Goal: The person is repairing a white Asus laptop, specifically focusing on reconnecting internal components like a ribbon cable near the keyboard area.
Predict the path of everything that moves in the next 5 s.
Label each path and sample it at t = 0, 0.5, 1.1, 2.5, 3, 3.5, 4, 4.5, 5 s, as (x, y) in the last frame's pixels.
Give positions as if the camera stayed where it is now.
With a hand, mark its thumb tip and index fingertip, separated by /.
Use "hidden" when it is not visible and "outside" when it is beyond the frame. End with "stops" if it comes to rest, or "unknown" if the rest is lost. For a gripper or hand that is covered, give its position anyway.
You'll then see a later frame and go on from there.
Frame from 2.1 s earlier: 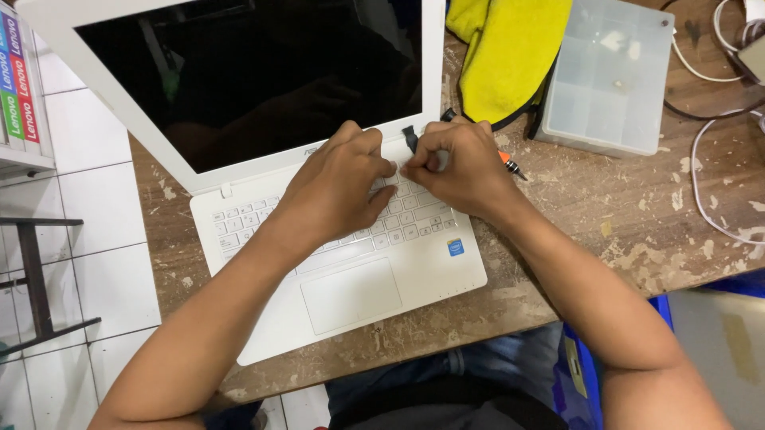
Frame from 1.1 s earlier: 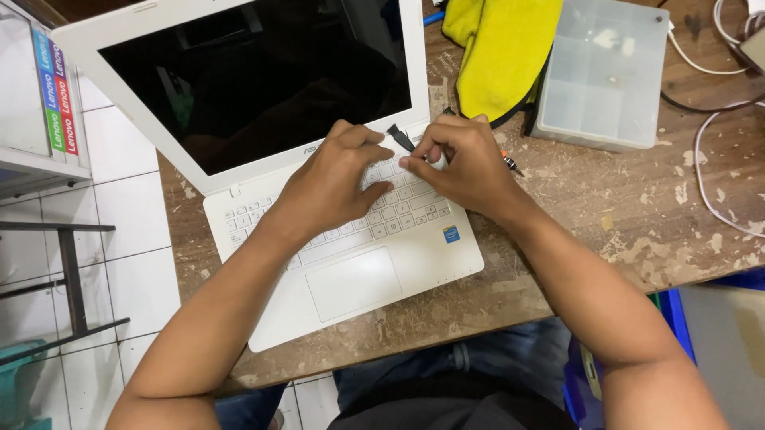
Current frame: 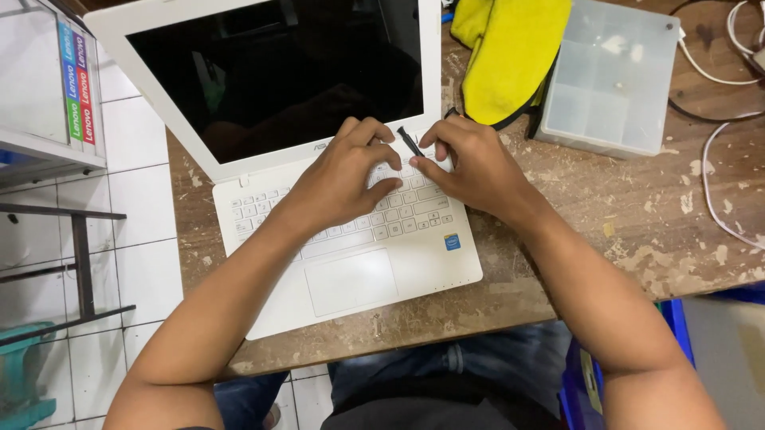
left hand: (390, 187)/(395, 174) (391, 177)/(395, 175) (399, 177)/(397, 172) (382, 185)/(378, 178) (386, 183)/(382, 178) (396, 175)/(389, 174) (400, 166)/(393, 177) (401, 167)/(397, 174) (392, 173)/(397, 174)

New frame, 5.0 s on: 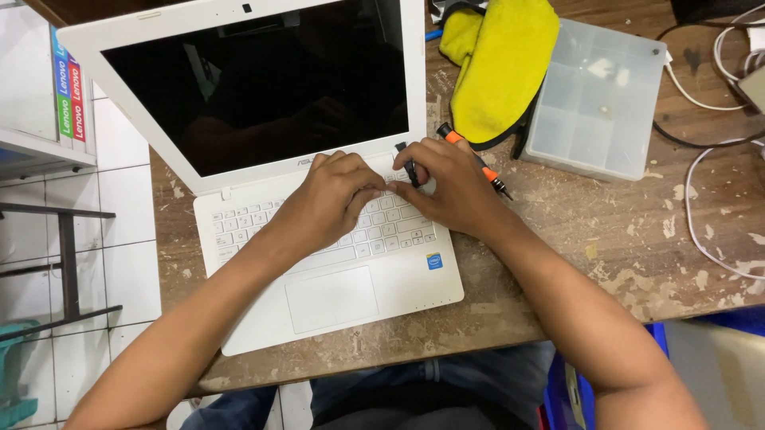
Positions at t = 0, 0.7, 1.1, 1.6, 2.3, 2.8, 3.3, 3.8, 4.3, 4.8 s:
small black brush with white handle: (411, 171) (409, 160) (417, 148) (393, 155) (358, 165) (361, 178) (378, 174) (397, 170) (399, 168) (395, 181)
small white keycap: hidden (384, 162) (391, 179) (389, 179) (327, 145) (357, 156) (370, 156) (375, 173) stops
left hand: (375, 192)/(380, 192) (383, 165)/(395, 160) (391, 184)/(400, 174) (397, 191)/(387, 177) (336, 143)/(332, 137) (357, 153)/(364, 146) (365, 153)/(380, 142) (370, 171)/(384, 161) (379, 182)/(391, 156) (388, 195)/(392, 171)
right hand: (396, 187)/(395, 168) (404, 170)/(399, 142) (421, 154)/(411, 139) (402, 163)/(400, 149) (363, 189)/(342, 168) (371, 183)/(360, 165) (375, 192)/(363, 190) (391, 173)/(387, 167) (392, 167)/(394, 164) (384, 183)/(386, 181)

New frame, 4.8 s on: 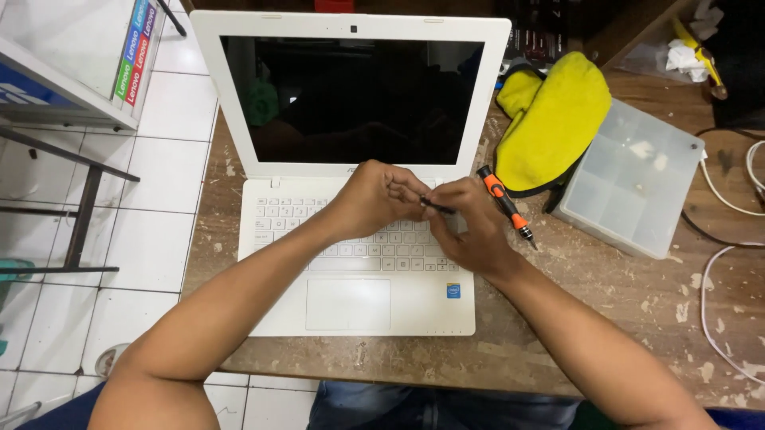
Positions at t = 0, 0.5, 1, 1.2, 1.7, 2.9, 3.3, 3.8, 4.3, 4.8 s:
small black brush with white handle: (440, 208) (455, 197) (447, 210) (458, 196) (451, 199) (448, 202) (445, 210) (450, 198) (442, 208) (446, 204)
right hand: (429, 208)/(432, 206) (445, 195)/(446, 192) (435, 203)/(437, 200) (445, 196)/(448, 193) (441, 198)/(441, 194) (436, 198)/(438, 199) (435, 203)/(438, 207) (438, 196)/(440, 198) (432, 203)/(432, 201) (434, 201)/(435, 199)

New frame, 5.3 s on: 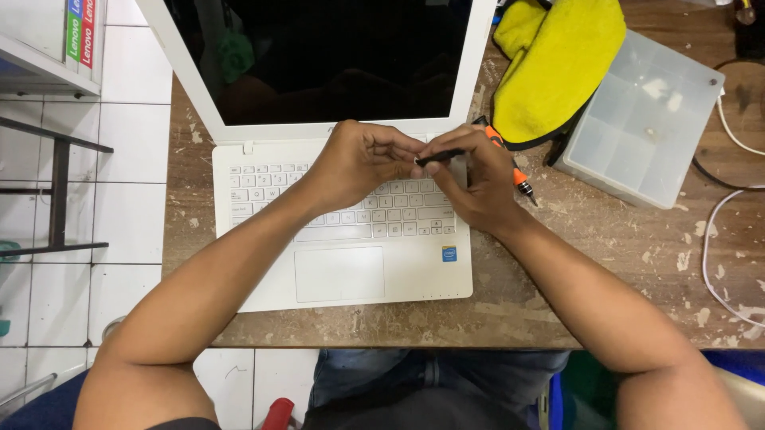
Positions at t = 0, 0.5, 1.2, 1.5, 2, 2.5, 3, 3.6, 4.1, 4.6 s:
small black brush with white handle: (445, 155) (447, 150) (449, 156) (449, 147) (448, 144) (439, 143) (430, 143) stops
small white keycap: (417, 160) (419, 156) (420, 159) (419, 156) (418, 156) (417, 151) (412, 159) (402, 167) stops
left hand: (423, 172)/(431, 146) (421, 171)/(431, 135) (420, 173)/(432, 138) (421, 170)/(432, 134) (419, 166)/(429, 140) (414, 157)/(419, 151) (403, 171)/(404, 170) (386, 168)/(389, 166) (349, 65)/(324, 11) (324, 20)/outside
right hand: (427, 156)/(434, 150) (429, 155)/(437, 147) (429, 162)/(439, 154) (432, 153)/(441, 147) (433, 150)/(441, 143) (438, 145)/(436, 112) (417, 161)/(413, 152) (411, 172)/(410, 174) stops

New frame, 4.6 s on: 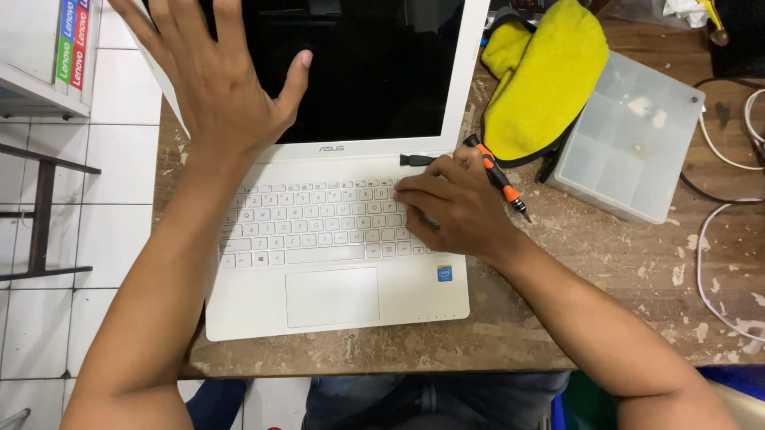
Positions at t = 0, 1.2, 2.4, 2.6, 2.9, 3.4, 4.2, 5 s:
left hand: (312, 41)/outside (263, 75)/(233, 25) (360, 201)/(374, 197) (359, 200)/(375, 196) (360, 199)/(374, 197) (369, 198)/(379, 194) (359, 193)/(369, 194) (374, 211)/(381, 202)
right hand: (404, 196)/(399, 197) (404, 201)/(398, 198) (418, 215)/(397, 205) (418, 215)/(399, 204) (417, 221)/(397, 204) (432, 203)/(408, 189) (405, 240)/(398, 193) (411, 227)/(409, 184)

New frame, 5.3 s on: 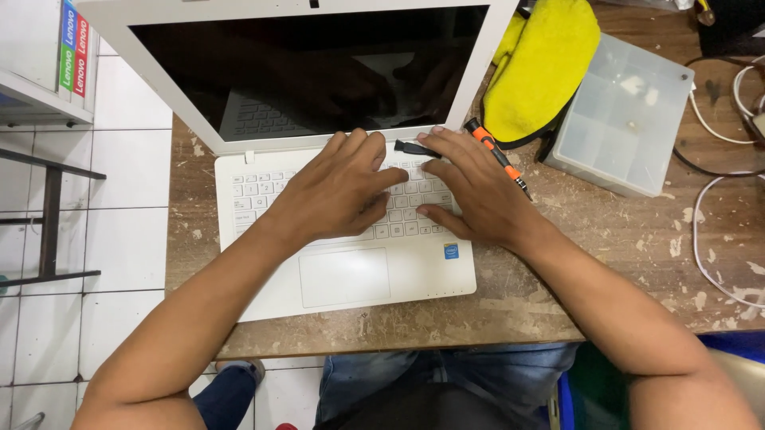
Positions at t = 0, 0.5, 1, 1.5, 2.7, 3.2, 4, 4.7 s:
left hand: (384, 192)/(393, 186) (380, 184)/(389, 182) (377, 189)/(389, 177) (383, 185)/(385, 175) (395, 179)/(388, 170) (381, 187)/(389, 174) (375, 183)/(385, 170) (371, 195)/(378, 158)
right hand: (420, 206)/(418, 169) (417, 205)/(415, 172) (422, 197)/(418, 162) (420, 197)/(417, 159) (418, 195)/(414, 151) (420, 195)/(416, 153) (409, 194)/(401, 176) (385, 186)/(379, 172)

